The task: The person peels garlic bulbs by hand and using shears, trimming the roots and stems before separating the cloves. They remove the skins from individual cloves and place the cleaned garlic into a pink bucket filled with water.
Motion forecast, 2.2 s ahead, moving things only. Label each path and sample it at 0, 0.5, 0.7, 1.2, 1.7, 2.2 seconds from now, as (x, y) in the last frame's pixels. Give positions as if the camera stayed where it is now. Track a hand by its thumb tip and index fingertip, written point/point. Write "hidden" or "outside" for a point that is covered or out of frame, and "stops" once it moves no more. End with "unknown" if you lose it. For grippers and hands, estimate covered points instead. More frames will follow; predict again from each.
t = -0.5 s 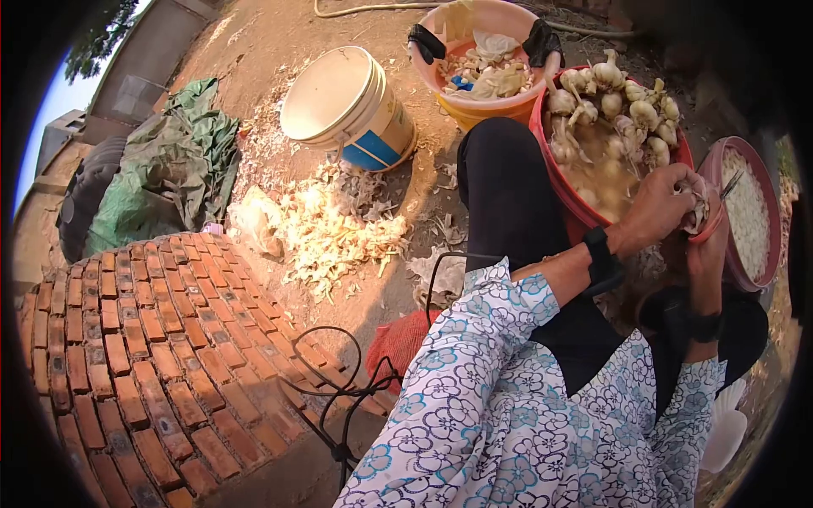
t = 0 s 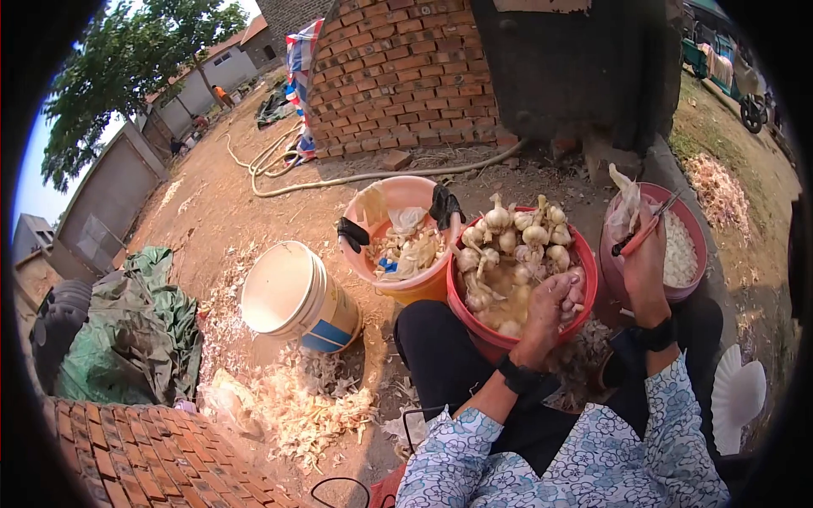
red-handled shears: (645, 226) (585, 277) (592, 293) (614, 280) (581, 295) (579, 303)
left hand: (568, 279)/(575, 274) (561, 293)/(568, 284) (565, 293)/(570, 282) (555, 273)/(562, 269) (575, 290)/(579, 279) (578, 293)/(582, 286)
right hand: (633, 209)/(625, 201) (580, 294)/(572, 274) (598, 306)/(584, 291) (601, 280)/(602, 264) (583, 304)/(584, 288) (584, 312)/(585, 294)

